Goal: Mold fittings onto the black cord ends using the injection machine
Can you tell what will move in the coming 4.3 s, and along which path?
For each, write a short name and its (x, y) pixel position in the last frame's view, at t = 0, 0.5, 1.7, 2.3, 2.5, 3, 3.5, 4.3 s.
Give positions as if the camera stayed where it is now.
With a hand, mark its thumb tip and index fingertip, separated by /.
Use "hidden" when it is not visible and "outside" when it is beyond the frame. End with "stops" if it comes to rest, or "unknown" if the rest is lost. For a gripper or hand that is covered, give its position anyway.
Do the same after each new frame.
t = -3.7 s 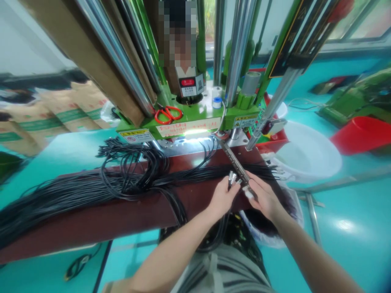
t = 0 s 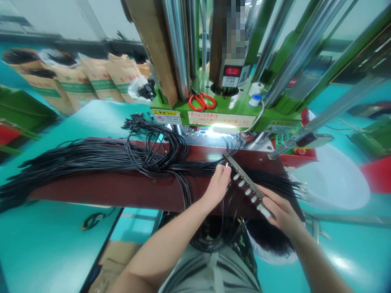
slotted metal jig bar: (246, 181) (247, 182) (242, 158) (230, 157) stops
small bunch of black cords: (231, 221) (230, 223) (245, 198) (237, 191) stops
left hand: (231, 169)/(228, 179) (231, 173)/(226, 182) (204, 178)/(205, 182) (203, 148)/(203, 150) (204, 150)/(204, 152) (204, 154)/(204, 156) stops
right hand: (262, 196)/(253, 185) (262, 197)/(253, 186) (258, 163)/(252, 163) (250, 148)/(244, 149) stops

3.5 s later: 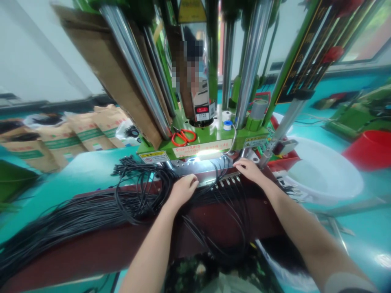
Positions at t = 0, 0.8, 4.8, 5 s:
small bunch of black cords: (221, 168) (221, 168) (227, 170) (221, 176)
left hand: (197, 182)/(198, 184) (197, 182)/(198, 184) (224, 155)/(231, 156) (222, 166)/(223, 172)
right hand: (238, 165)/(233, 167) (237, 165)/(233, 167) (224, 132)/(224, 136) (226, 136)/(229, 139)

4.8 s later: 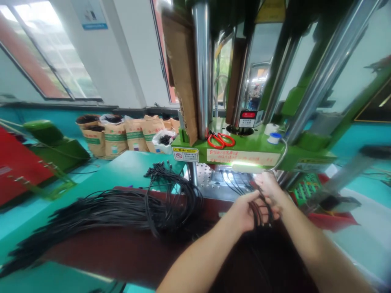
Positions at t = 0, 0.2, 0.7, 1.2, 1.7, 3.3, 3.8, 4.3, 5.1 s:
slotted metal jig bar: hidden (240, 177) (240, 197) (236, 202) stops
small bunch of black cords: (261, 263) (261, 263) (261, 263) (261, 263) (261, 266) (239, 196) (242, 198) stops
small bunch of black cords: (257, 208) (250, 214) (162, 202) (165, 183) hidden hidden hidden hidden hidden
left hand: (258, 191)/(266, 195) (254, 203)/(257, 212) (159, 189)/(157, 208) (154, 175)/(152, 174) (193, 204)/(195, 196) (241, 184)/(242, 183) unknown
right hand: (257, 164)/(256, 169) (259, 169)/(262, 174) (264, 185)/(265, 185) (269, 204)/(267, 202) (276, 220)/(264, 214) unknown

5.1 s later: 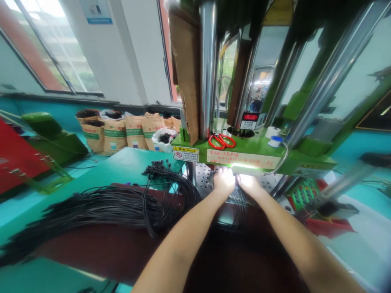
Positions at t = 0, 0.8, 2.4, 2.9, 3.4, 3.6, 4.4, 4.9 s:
small bunch of black cords: (239, 199) (237, 198) hidden (244, 216) stops
left hand: (231, 176)/(229, 174) (232, 174)/(232, 171) (256, 259)/(261, 243) unknown

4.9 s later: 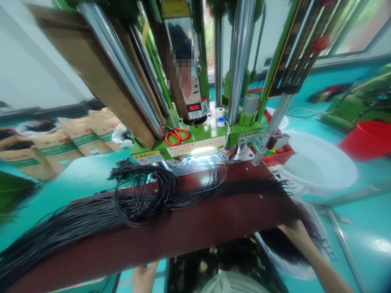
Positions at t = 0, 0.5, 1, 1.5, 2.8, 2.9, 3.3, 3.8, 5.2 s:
small bunch of black cords: hidden hidden hidden (242, 184) (238, 186) (240, 194) (242, 236) (249, 243) (229, 235)
left hand: (160, 251)/(154, 248) (159, 257)/(153, 249) (249, 226)/(250, 203) (247, 188)/(246, 185) (244, 183)/(239, 189) (244, 192)/(241, 197) (230, 241)/(228, 252) (258, 242)/(256, 244) (243, 198)/(240, 203)
right hand: (273, 217)/(274, 213) (275, 219)/(276, 213) (280, 219)/(278, 215) (295, 217)/(295, 196) (260, 206)/(251, 178) (275, 198)/(261, 174) (262, 203)/(251, 203) (247, 226)/(232, 211) (253, 196)/(248, 192)

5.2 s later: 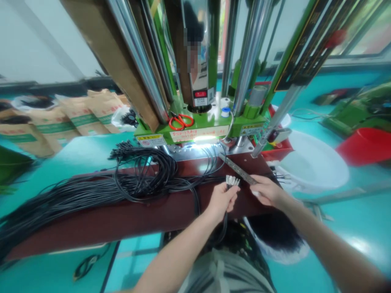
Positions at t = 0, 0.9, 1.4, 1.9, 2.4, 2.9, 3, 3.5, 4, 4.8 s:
small bunch of black cords: (224, 216) (229, 220) (231, 221) (232, 222) (226, 220) (229, 223) stops
left hand: (240, 184)/(236, 189) (245, 185)/(242, 191) (250, 187)/(243, 191) (249, 187)/(242, 192) (227, 174)/(228, 182) (238, 184)/(234, 189) (239, 183)/(234, 189) (233, 181)/(233, 189) (234, 180)/(230, 186) (221, 174)/(222, 182)

